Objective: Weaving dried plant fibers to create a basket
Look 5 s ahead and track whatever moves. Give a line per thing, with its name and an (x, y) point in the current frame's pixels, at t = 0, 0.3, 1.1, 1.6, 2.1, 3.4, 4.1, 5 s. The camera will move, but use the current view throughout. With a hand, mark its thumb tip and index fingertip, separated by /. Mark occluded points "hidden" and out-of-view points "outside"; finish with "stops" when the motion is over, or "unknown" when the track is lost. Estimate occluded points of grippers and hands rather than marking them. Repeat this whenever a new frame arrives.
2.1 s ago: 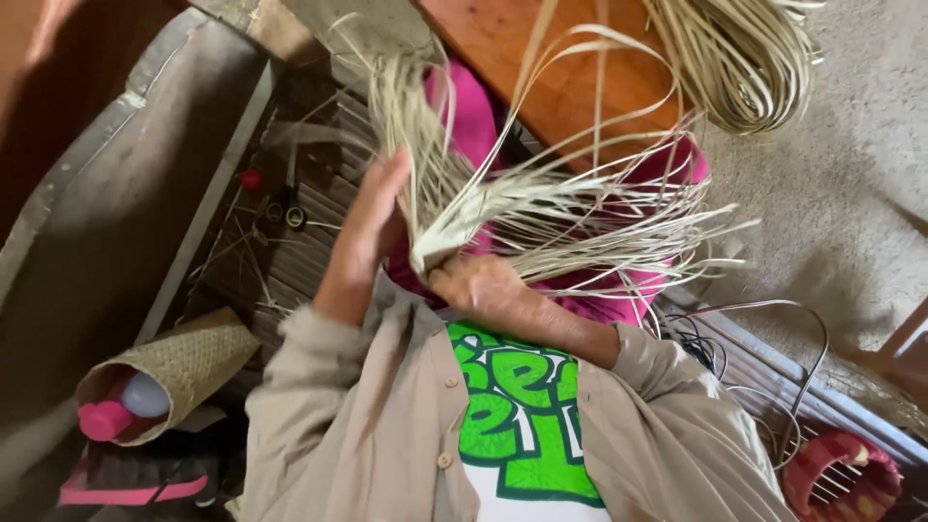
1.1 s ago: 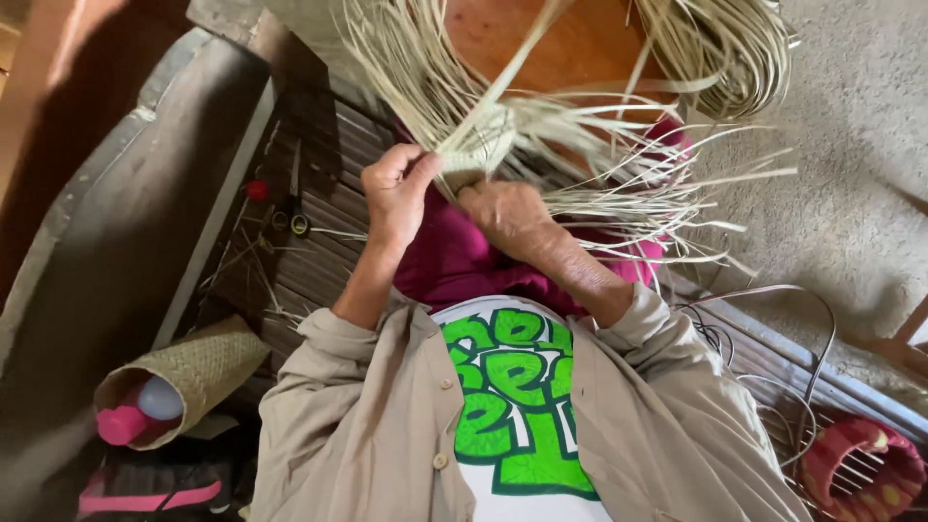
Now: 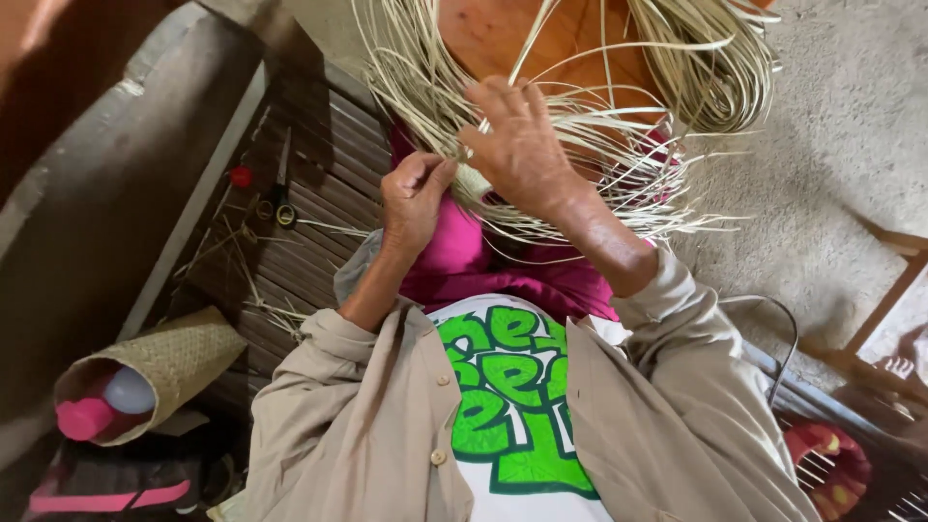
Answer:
partly woven fiber basket with loose strands: (473, 162) (463, 167) (471, 165) (475, 154) (475, 149) (475, 140) (457, 150) (457, 147)
left hand: (450, 163)/(451, 171) (448, 162)/(440, 181) (454, 150)/(428, 185) (448, 146)/(439, 165) (456, 171)/(435, 170) (447, 131)/(437, 156) (457, 161)/(450, 147) (444, 134)/(442, 148)
right hand: (486, 154)/(477, 146) (479, 156)/(476, 156) (483, 150)/(489, 159) (459, 236)/(458, 240) (475, 181)/(474, 187) (457, 218)/(461, 221) (441, 115)/(458, 129) (429, 103)/(435, 117)

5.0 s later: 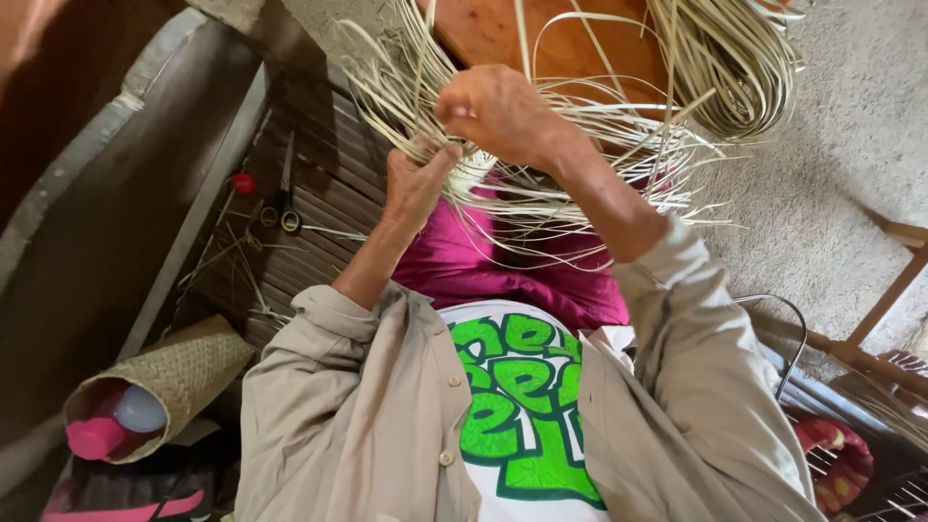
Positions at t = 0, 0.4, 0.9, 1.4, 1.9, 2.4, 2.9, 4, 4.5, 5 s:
partly woven fiber basket with loose strands: (470, 160) (472, 163) (467, 164) (488, 134) (483, 138) (483, 144) (481, 148) (481, 150) (475, 141) (470, 138)
left hand: (457, 146)/(454, 160) (462, 144)/(455, 159) (461, 142)/(445, 164) (462, 138)/(460, 150) (474, 149)/(460, 127) (472, 166)/(468, 155) (460, 155)/(457, 163) (480, 181)/(468, 165) (470, 176)/(455, 161) (458, 175)/(448, 154)
right hand: (442, 115)/(447, 129) (497, 127)/(490, 132) (479, 156)/(473, 147) (486, 175)/(490, 189) (485, 204)/(480, 209) (515, 184)/(505, 176) (502, 157)/(497, 166) (489, 198)/(482, 186) (470, 178)/(457, 158) (461, 176)/(460, 164)

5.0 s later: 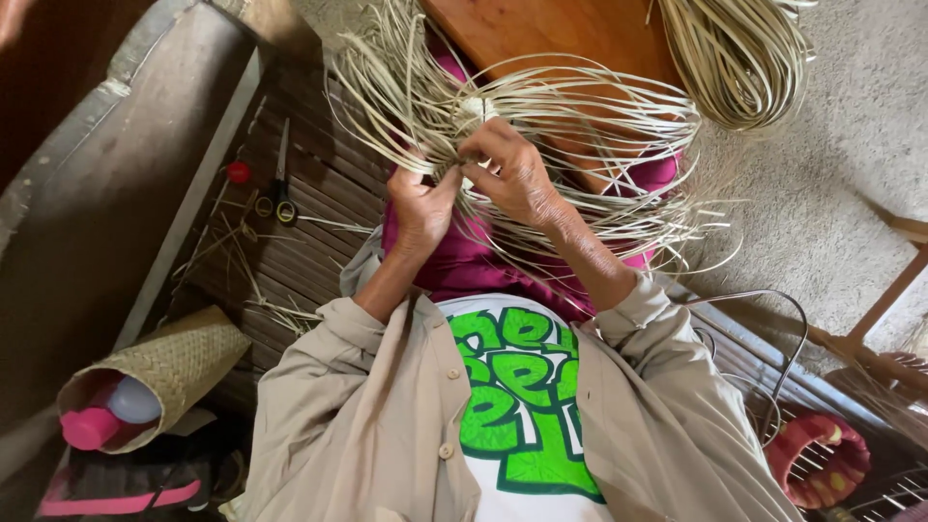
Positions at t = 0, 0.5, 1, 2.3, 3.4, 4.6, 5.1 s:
partly woven fiber basket with loose strands: (470, 128) (481, 142) (484, 143) (488, 135) (482, 134) (483, 135) (483, 147)
left hand: (458, 166)/(447, 145) (446, 166)/(443, 151) (482, 168)/(458, 147) (435, 206)/(422, 213) (453, 181)/(445, 169) (433, 186)/(436, 191) (444, 180)/(438, 181)
right hand: (461, 167)/(459, 154) (373, 227)/(373, 226) (333, 267)/(328, 282) (527, 200)/(528, 194) (452, 191)/(460, 166) (427, 192)/(420, 177) (437, 226)/(446, 224)

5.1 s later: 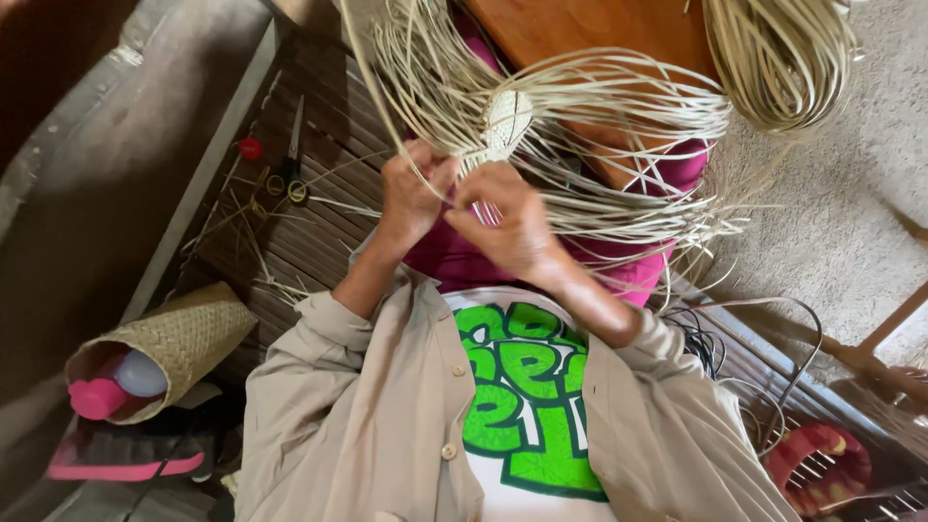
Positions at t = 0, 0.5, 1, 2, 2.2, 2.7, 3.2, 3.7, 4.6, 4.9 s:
right hand: (449, 209)/(459, 207) (466, 183)/(472, 176) (461, 174)/(455, 168) (451, 195)/(452, 186) (468, 193)/(474, 187) (472, 179)/(474, 167) (466, 171)/(451, 160) (453, 161)/(449, 145) (483, 175)/(492, 166) (492, 173)/(487, 171)

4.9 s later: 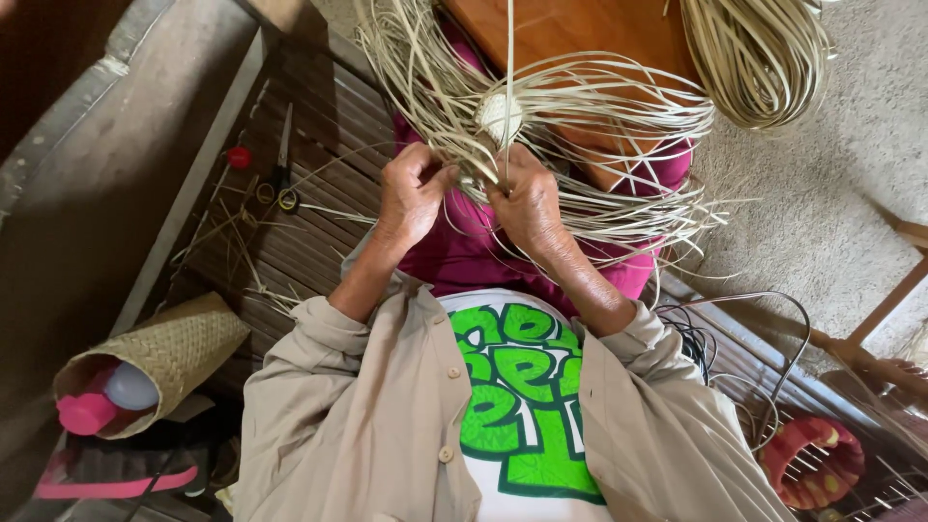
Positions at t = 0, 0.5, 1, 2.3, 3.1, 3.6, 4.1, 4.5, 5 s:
left hand: (457, 171)/(448, 166) (455, 169)/(447, 163) (453, 164)/(439, 173) (452, 165)/(432, 155) (459, 168)/(449, 160) (469, 169)/(466, 153) (462, 164)/(459, 149) (467, 169)/(456, 162) (451, 164)/(449, 156)
right hand: (481, 178)/(476, 175) (465, 187)/(468, 181) (459, 176)/(457, 146) (454, 160)/(448, 153) (483, 173)/(486, 160) (473, 179)/(477, 177) (469, 183)/(471, 176) (467, 174)/(457, 162) (439, 166)/(439, 151)

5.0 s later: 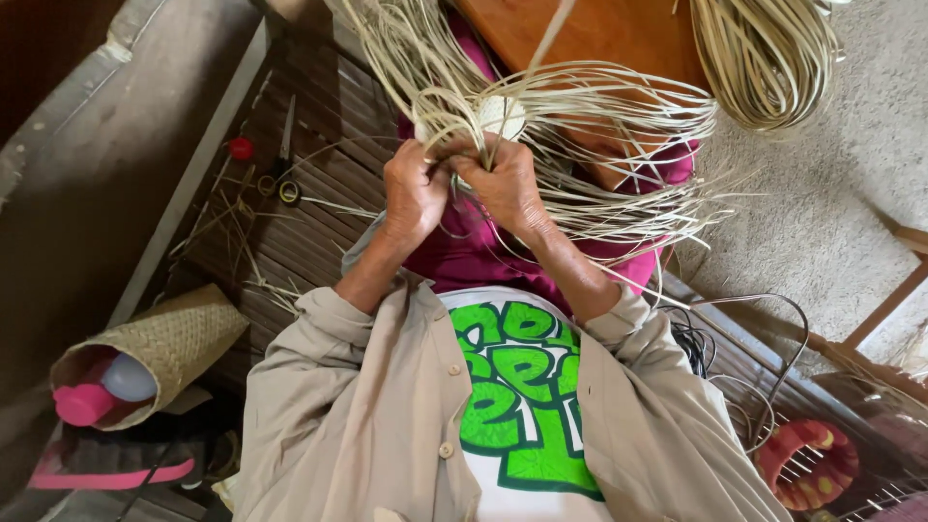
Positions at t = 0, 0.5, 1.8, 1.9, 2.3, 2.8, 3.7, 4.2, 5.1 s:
right hand: (443, 161)/(443, 147) (447, 212)/(457, 202) (479, 191)/(479, 183) (477, 189)/(474, 180) (475, 164)/(469, 151) (450, 181)/(454, 171) (479, 177)/(492, 174) (481, 176)/(493, 172) (485, 177)/(494, 166)

